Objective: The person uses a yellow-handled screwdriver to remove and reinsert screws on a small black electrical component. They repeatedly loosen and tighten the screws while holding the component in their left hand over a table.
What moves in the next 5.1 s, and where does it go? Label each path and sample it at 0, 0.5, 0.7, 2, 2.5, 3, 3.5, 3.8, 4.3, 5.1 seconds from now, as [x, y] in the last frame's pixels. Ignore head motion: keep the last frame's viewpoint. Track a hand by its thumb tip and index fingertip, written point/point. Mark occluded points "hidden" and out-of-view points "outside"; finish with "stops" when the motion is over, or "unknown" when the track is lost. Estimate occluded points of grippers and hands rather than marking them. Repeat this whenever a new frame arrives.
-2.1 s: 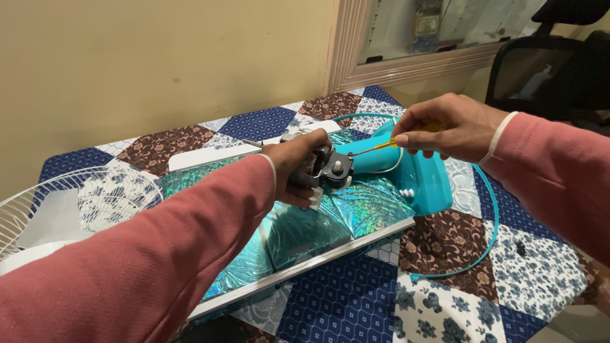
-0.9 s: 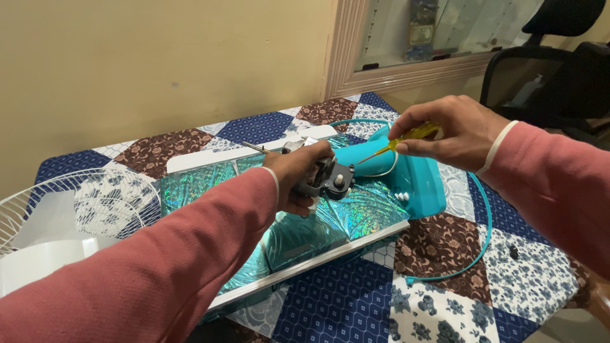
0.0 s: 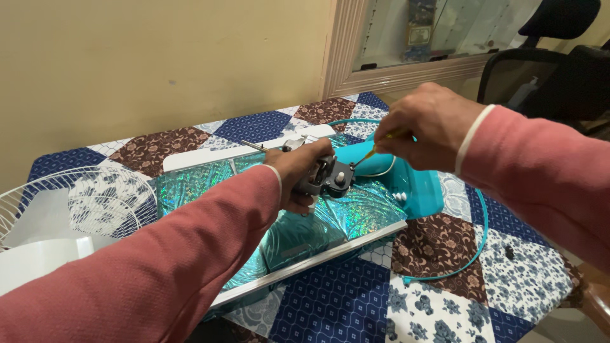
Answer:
yellow-handled screwdriver: [378, 147] [366, 155] [367, 152] [362, 153] [375, 139] [369, 144] [368, 144] [365, 144] [351, 145] [375, 133]
small black fan motor: [324, 174] [322, 174] [319, 171] [315, 168] [313, 169] [314, 171] [313, 171] [314, 170] [314, 167] [300, 168]
left hand: [332, 149]/[318, 172] [337, 157]/[313, 177] [332, 153]/[311, 177] [325, 147]/[308, 168] [323, 146]/[307, 168] [324, 147]/[308, 170] [324, 148]/[307, 169] [323, 148]/[307, 170] [323, 141]/[303, 167] [307, 142]/[310, 166]
right hand: [376, 151]/[373, 142] [363, 155]/[365, 147] [358, 149]/[368, 147] [357, 143]/[385, 155] [374, 145]/[371, 136] [365, 149]/[364, 141] [365, 148]/[366, 141] [363, 148]/[361, 140] [366, 129]/[356, 138] [374, 144]/[374, 134]

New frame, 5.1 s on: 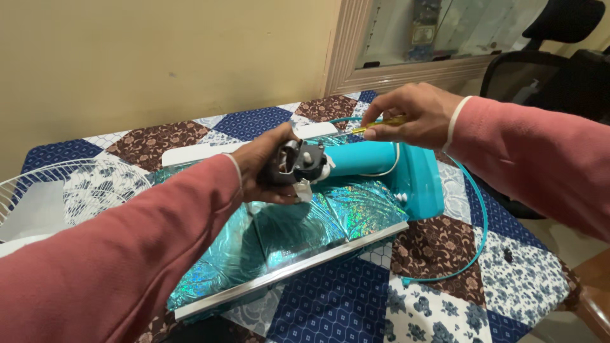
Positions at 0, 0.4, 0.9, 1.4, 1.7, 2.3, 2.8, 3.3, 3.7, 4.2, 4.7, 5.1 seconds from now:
yellow-handled screwdriver: [367, 128] [360, 128] [337, 185] [336, 182] [330, 173] [321, 168] [325, 164] [319, 164] [335, 163] [368, 143] [376, 144] [372, 148]
small black fan motor: [293, 162] [288, 168] [283, 175] [272, 176] [272, 174] [275, 174] [276, 174] [280, 173] [284, 170] [303, 170] [310, 171] [310, 170]
left hand: [299, 136]/[303, 161] [289, 138]/[292, 166] [288, 150]/[294, 166] [275, 150]/[287, 177] [273, 148]/[286, 177] [276, 147]/[288, 178] [277, 148]/[289, 178] [280, 149]/[293, 173] [283, 143]/[290, 165] [309, 144]/[309, 173] [315, 143]/[313, 167] [318, 146]/[311, 170]
right hand: [365, 139]/[366, 129] [367, 129]/[369, 128] [323, 189]/[302, 195] [322, 196]/[310, 181] [319, 192]/[309, 178] [304, 182]/[303, 182] [314, 180]/[303, 167] [315, 183]/[301, 172] [324, 178]/[318, 163] [367, 150]/[361, 141] [371, 149]/[366, 141] [371, 151]/[366, 143]

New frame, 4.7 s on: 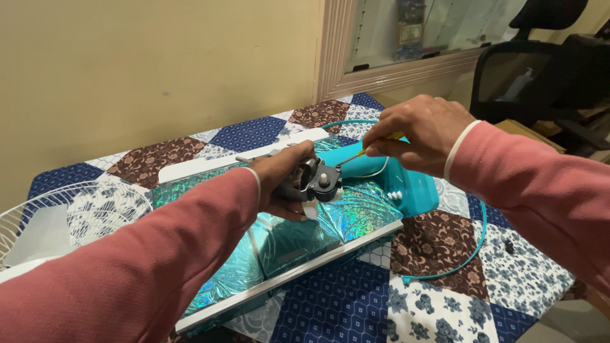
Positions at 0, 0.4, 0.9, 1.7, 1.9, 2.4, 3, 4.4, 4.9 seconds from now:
yellow-handled screwdriver: [372, 149] [368, 152] [346, 154] [348, 166] [350, 163] [362, 135] [345, 131] [329, 157] [330, 156]
small black fan motor: [310, 179] [309, 178] [311, 177] [314, 182] [312, 180] [301, 170] [294, 171] stops
left hand: [313, 152]/[312, 175] [315, 154]/[310, 178] [318, 152]/[307, 178] [324, 154]/[310, 183] [321, 154]/[307, 182] [304, 145]/[294, 170] [298, 140]/[286, 167] [304, 147]/[291, 172] [303, 149]/[289, 171]
right hand: [368, 154]/[362, 146] [368, 156]/[362, 148] [351, 150]/[349, 146] [351, 160]/[355, 153] [354, 158]/[364, 150] [360, 146]/[355, 134] [349, 142]/[342, 132] [339, 143]/[341, 145] [337, 149]/[343, 141]

